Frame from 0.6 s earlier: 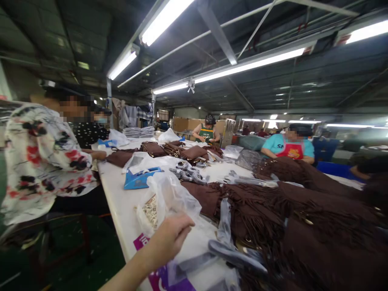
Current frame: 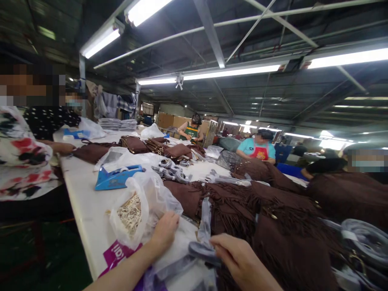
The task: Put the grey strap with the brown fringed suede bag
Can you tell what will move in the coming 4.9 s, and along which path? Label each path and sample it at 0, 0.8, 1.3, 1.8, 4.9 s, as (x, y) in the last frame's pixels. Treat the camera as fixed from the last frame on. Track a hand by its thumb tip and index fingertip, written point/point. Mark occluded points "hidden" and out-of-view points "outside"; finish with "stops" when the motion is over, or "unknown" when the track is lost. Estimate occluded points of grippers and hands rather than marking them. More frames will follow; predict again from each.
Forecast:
left hand: (175, 222)/(178, 226) (175, 223)/(177, 228) (284, 276)/outside outside outside
right hand: (223, 257)/(219, 258) (238, 213)/(237, 221) unknown

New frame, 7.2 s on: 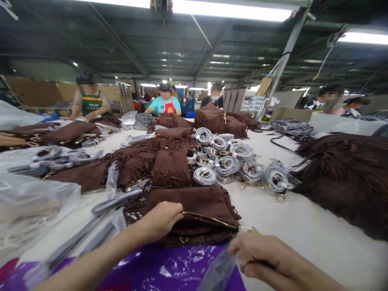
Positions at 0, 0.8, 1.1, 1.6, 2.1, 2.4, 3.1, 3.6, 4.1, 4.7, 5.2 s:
brown fringed suede bag: (189, 213) (184, 212) (185, 211) (185, 212) (182, 213) (183, 213) (182, 213) (182, 213) (175, 210) stops
coiled grey strap with gold clasps: (223, 271) (231, 276) (231, 273) (236, 274) (251, 277) (256, 280) (251, 275) (249, 271) (246, 255) (235, 251) (235, 251)
left hand: (182, 215)/(178, 225) (203, 215)/(217, 212) (204, 220)/(220, 216) (210, 216)/(218, 218) (207, 212)/(216, 218) (207, 215)/(218, 220) (208, 214)/(217, 218) (210, 214)/(216, 219) (207, 209)/(208, 212) (206, 196)/(203, 196) (208, 197)/(206, 194)
right hand: (243, 259)/(248, 277) (230, 236)/(234, 249) (228, 235)/(229, 244) (228, 232)/(227, 240) (224, 216)/(220, 219) (224, 217)/(221, 220) (223, 217)/(220, 219) (221, 216)/(218, 220) (214, 195)/(210, 200) (213, 194)/(212, 191) (216, 196)/(218, 192)

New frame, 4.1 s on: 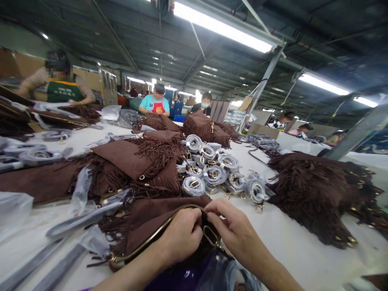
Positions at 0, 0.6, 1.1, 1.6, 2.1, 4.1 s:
brown fringed suede bag: (162, 226) (163, 225) (163, 225) (163, 225) (163, 225) (181, 234)
coiled grey strap with gold clasps: (238, 276) (226, 272) (226, 272) (226, 272) (226, 272) (199, 288)
small thin string fastener: hidden (200, 208) (202, 210) (204, 216) (204, 218) hidden
left hand: (198, 225)/(200, 229) (199, 211)/(196, 210) (200, 212)/(197, 207) (204, 217)/(205, 220) (204, 221)/(205, 215) (166, 222)/(167, 233)
right hand: (210, 211)/(205, 217) (209, 210)/(206, 206) (209, 210)/(210, 206) (211, 213)/(213, 200) (208, 215)/(210, 206) outside/(195, 284)

